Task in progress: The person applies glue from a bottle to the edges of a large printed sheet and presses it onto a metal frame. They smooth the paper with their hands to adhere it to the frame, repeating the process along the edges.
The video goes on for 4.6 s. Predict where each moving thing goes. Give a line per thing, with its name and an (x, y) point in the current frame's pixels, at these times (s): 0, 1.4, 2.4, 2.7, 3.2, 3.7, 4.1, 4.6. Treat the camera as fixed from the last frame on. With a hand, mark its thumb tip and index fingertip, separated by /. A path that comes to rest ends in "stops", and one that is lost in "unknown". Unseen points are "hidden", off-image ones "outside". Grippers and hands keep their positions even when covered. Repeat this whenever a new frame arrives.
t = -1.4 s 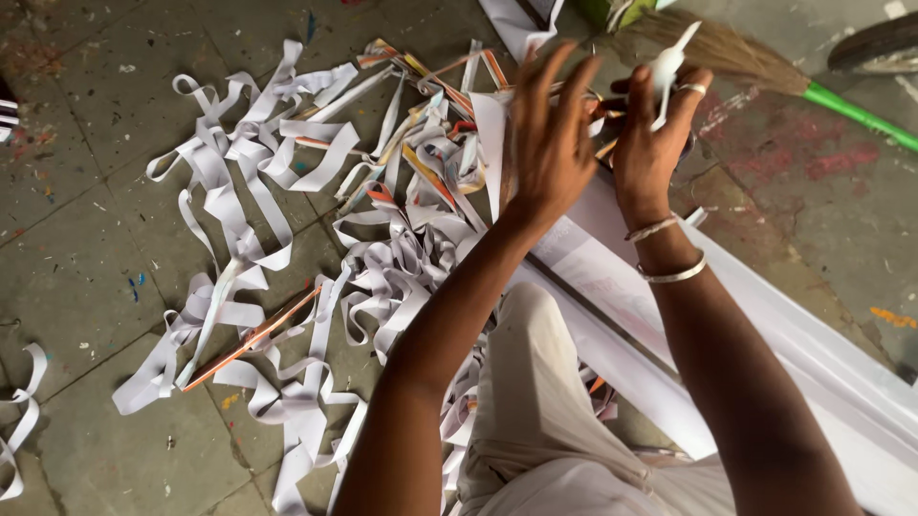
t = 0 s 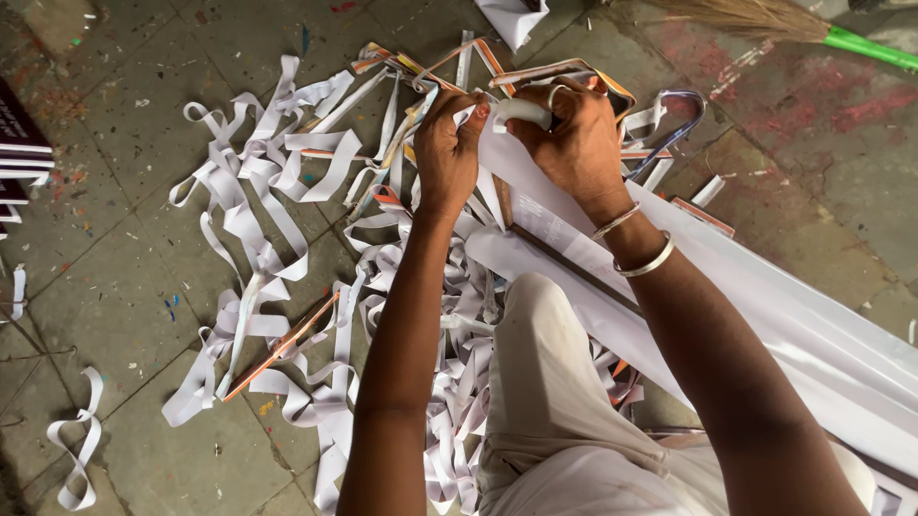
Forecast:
small white glue bottle: (525, 112) outside outside outside outside outside hidden hidden
metal frame covered with a large printed sheet: (688, 315) (837, 395) (720, 292) (722, 294) (779, 322) (740, 323) (742, 311) (704, 292)
left hand: (485, 104)/(482, 100) (731, 244)/(796, 228) outside outside outside outside outside outside
right hand: (511, 124)/(516, 100) outside outside outside outside outside outside outside

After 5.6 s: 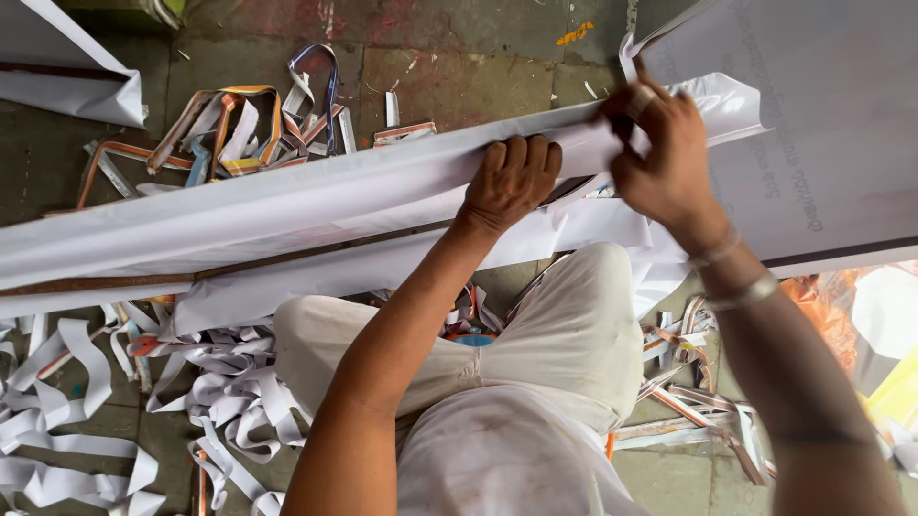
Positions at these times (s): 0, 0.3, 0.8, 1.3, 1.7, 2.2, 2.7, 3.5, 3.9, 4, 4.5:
small white glue bottle: hidden hidden hidden hidden (587, 499) (587, 499) (736, 268) (759, 239) (727, 192) (727, 201) (844, 200)
metal frame covered with a large printed sheet: (359, 222) (367, 231) (370, 235) (390, 223) (417, 206) (408, 226) (467, 246) (445, 254) (448, 263) (455, 264) (460, 263)
left hand: (540, 149)/(533, 162) (549, 175)/(544, 162) (540, 184)/(530, 184) (495, 101)/(471, 104) (581, 98)/(543, 116) (622, 125)/(586, 118) (713, 144)/(701, 148) (739, 133)/(714, 149) (766, 119)/(722, 161) (780, 128)/(715, 157) (737, 181)/(701, 167)
right hand: (622, 151)/(604, 118) (465, 74)/(470, 65) (589, 58)/(607, 48) (588, 33)/(606, 64) (621, 15)/(629, 38) (682, 304)/(678, 285) (785, 287)/(787, 258) (786, 236)/(820, 229) (745, 196)/(766, 181) (755, 206)/(778, 187) (888, 206)/(904, 204)

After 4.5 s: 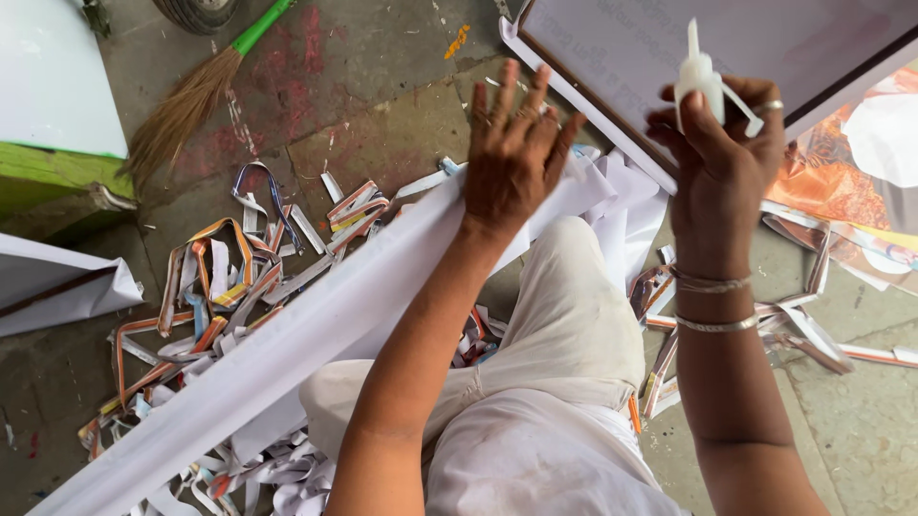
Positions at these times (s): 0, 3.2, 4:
metal frame covered with a large printed sheet: (351, 322) hidden (507, 222)
left hand: (577, 127)/(551, 126) (386, 485)/(381, 481) (412, 476)/(416, 463)

